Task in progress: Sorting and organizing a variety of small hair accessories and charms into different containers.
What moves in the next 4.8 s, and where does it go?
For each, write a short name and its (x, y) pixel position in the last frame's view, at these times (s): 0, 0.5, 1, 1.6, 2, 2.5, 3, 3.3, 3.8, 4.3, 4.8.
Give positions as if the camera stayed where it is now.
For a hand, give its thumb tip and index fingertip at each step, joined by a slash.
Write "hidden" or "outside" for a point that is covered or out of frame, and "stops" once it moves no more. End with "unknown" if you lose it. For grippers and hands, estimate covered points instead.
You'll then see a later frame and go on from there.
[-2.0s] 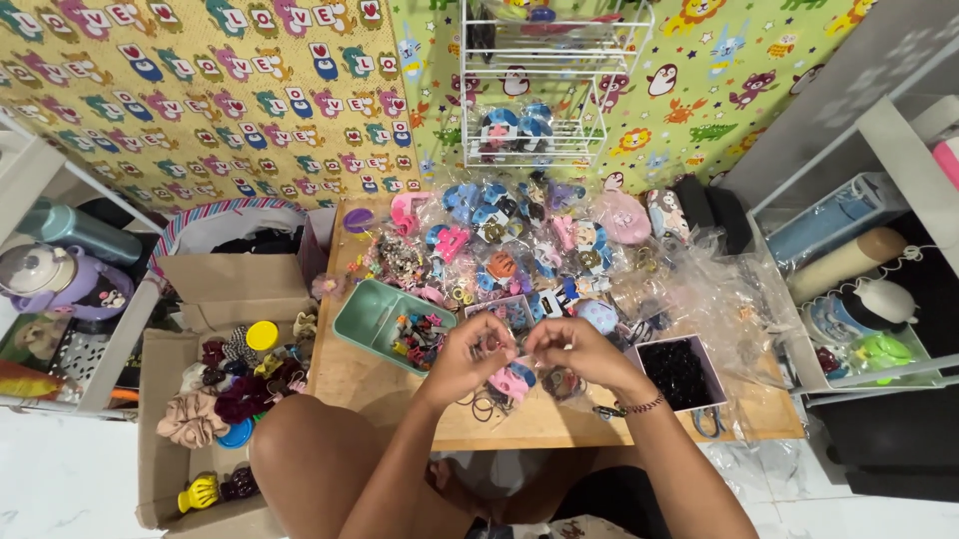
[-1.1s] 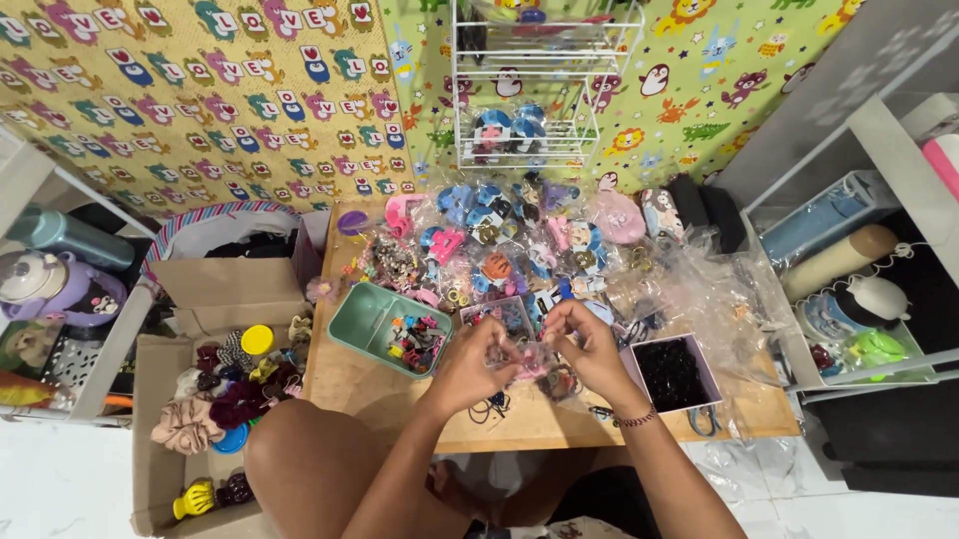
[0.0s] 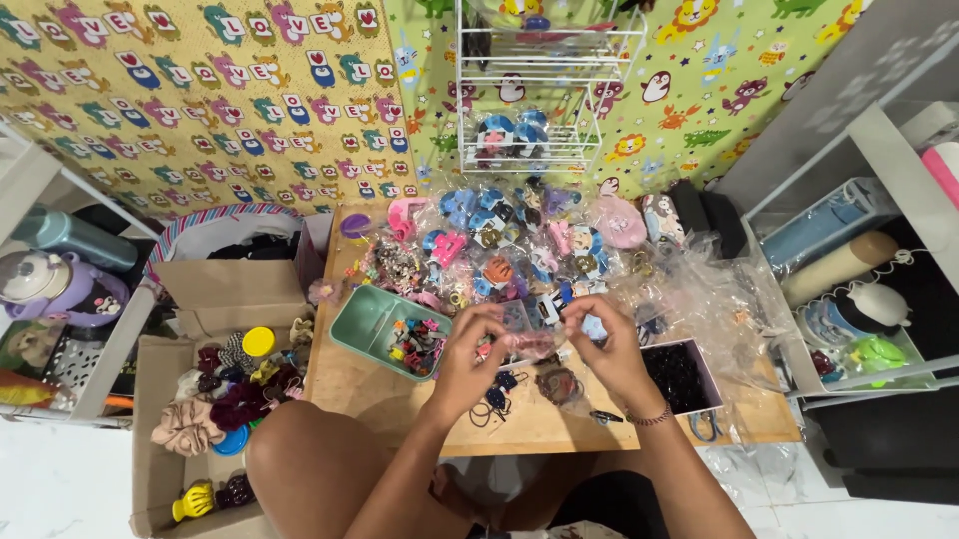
pink hair clip in clear bag: (530, 346) (520, 352) (514, 356) (511, 359) (508, 373) (517, 362) (511, 356) (506, 369) (522, 399) (523, 393) (563, 320)
left hand: (509, 337)/(504, 338) (503, 331)/(506, 329) (489, 322)/(496, 323) (475, 319)/(484, 319) (469, 320)/(471, 311) (482, 335)/(503, 327) (479, 350)/(494, 341) (494, 336)/(501, 342) (518, 354)/(524, 348) (516, 342)/(518, 339) (513, 300)/(520, 295)
right hand: (562, 332)/(562, 317) (551, 342)/(554, 335) (559, 332)/(557, 330) (553, 333)/(554, 327) (551, 325)/(561, 298) (553, 356)/(541, 319) (559, 353)/(545, 348) (566, 374)/(562, 380) (536, 369)/(541, 377) (562, 379)/(586, 407) (639, 377)/(652, 404)

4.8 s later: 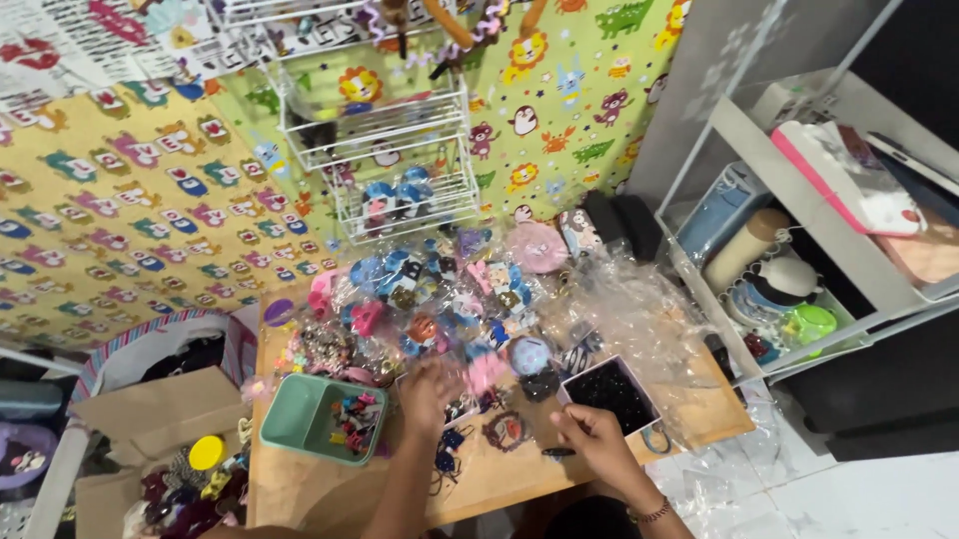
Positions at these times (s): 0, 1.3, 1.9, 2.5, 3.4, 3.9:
pink hair clip in clear bag: (485, 371) (470, 311) stops
left hand: (431, 364)/(439, 357) (557, 300)/(559, 303) (555, 314)/(556, 316) (535, 329)/(535, 330) (574, 361)/(571, 369) (510, 380)/(510, 377)
right hand: (556, 418)/(574, 443) (633, 319)/(629, 290) (582, 321)/(610, 280) (620, 285)/(625, 293) (621, 277)/(629, 291) (627, 287)/(629, 266)

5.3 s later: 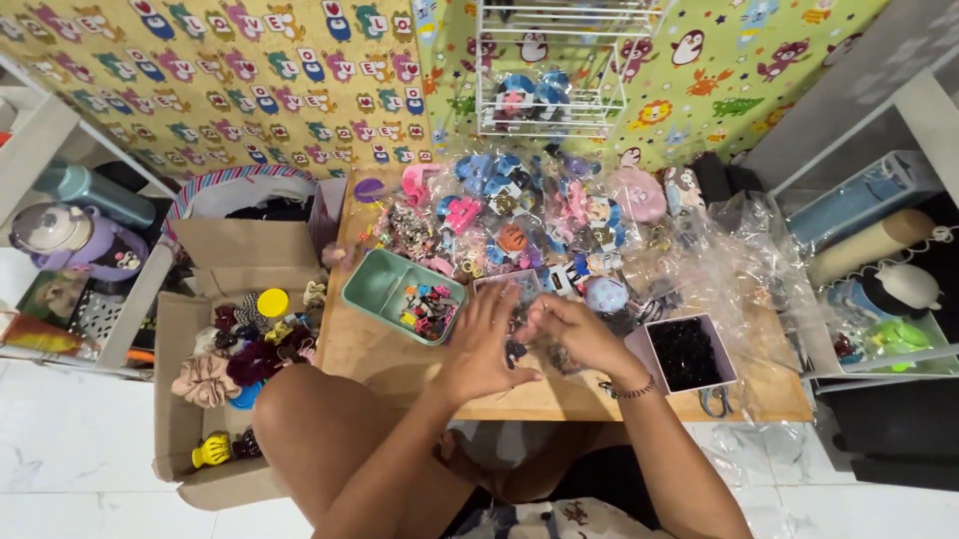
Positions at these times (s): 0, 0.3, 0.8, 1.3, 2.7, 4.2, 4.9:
small clear plastic bag: (523, 317) (524, 357) (462, 302) (493, 304) (496, 290) (484, 300) (473, 300)
pink and purple flower hair clip: hidden hidden hidden hidden (590, 244) (510, 266) (518, 283)
left hand: (540, 377)/(518, 286) (522, 386)/(519, 323) (489, 312)/(461, 276) (517, 320)/(471, 278) (512, 309)/(479, 265) (453, 287)/(457, 286) (430, 285)/(435, 282)
right hand: (533, 313)/(529, 327) (535, 351)/(519, 344) (591, 328)/(579, 325) (545, 271)/(543, 270) (604, 255)/(601, 213) (526, 272)/(543, 217) (542, 265)/(540, 272)

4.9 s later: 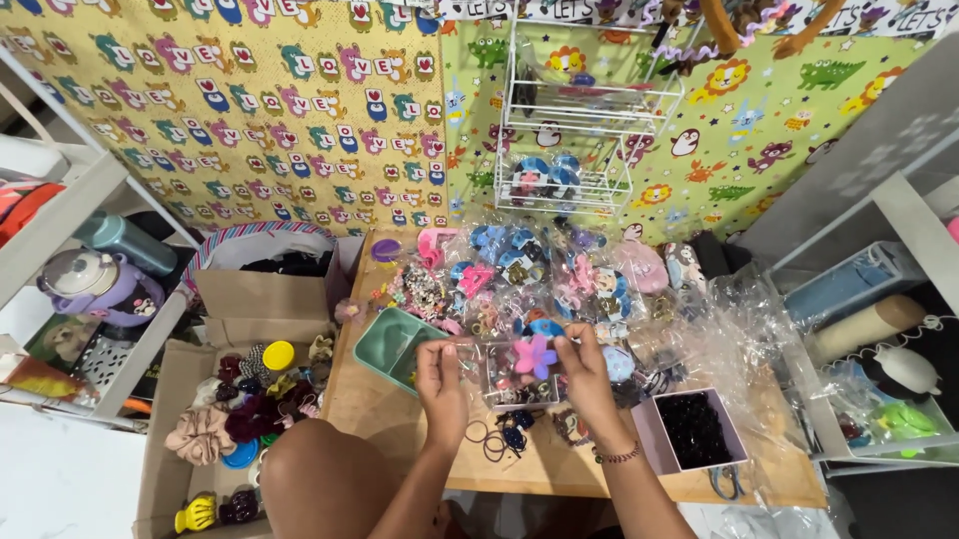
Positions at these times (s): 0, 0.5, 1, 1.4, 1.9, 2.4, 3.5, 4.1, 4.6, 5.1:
small clear plastic bag: (491, 368) (483, 369) (506, 367) (509, 367) (513, 377) (520, 386) (517, 389) (515, 379) (518, 372) (511, 376)
pink and purple flower hair clip: (535, 353) (583, 322) (545, 327) (533, 343) (529, 350) (521, 374) (517, 379) (516, 364) (522, 349) (511, 378)
left hand: (451, 351)/(456, 348) (455, 353)/(458, 350) (471, 360)/(474, 357) (475, 359)/(478, 355) (489, 361)/(489, 359) (510, 363)/(511, 352) (498, 358)/(505, 360) (483, 357)/(490, 359) stops
right hand: (558, 337)/(556, 343) (606, 329)/(605, 319) (566, 334)/(571, 332) (558, 338)/(565, 342) (547, 349)/(555, 341) (541, 359)/(542, 362) (545, 372)/(539, 365) (552, 358)/(538, 354) (549, 352)/(547, 335) (534, 374)/(529, 366)

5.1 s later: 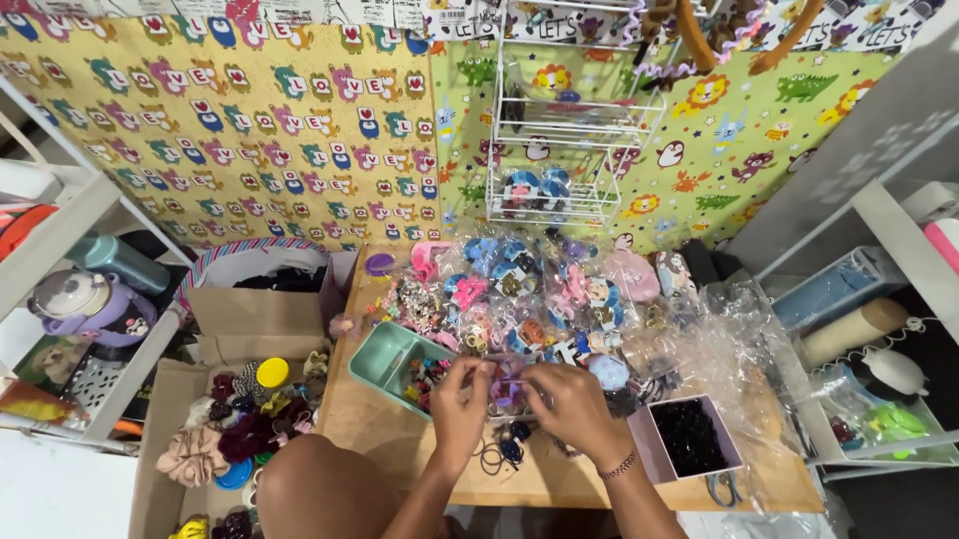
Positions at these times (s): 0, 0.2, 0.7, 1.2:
small clear plastic bag: (506, 389) (510, 385) (503, 404) (496, 411)
pink and purple flower hair clip: (506, 391) (508, 394) (502, 417) (496, 425)
right hand: (529, 387)/(524, 379) (529, 382)/(516, 371) (521, 401)/(509, 406) (510, 402)/(509, 412)

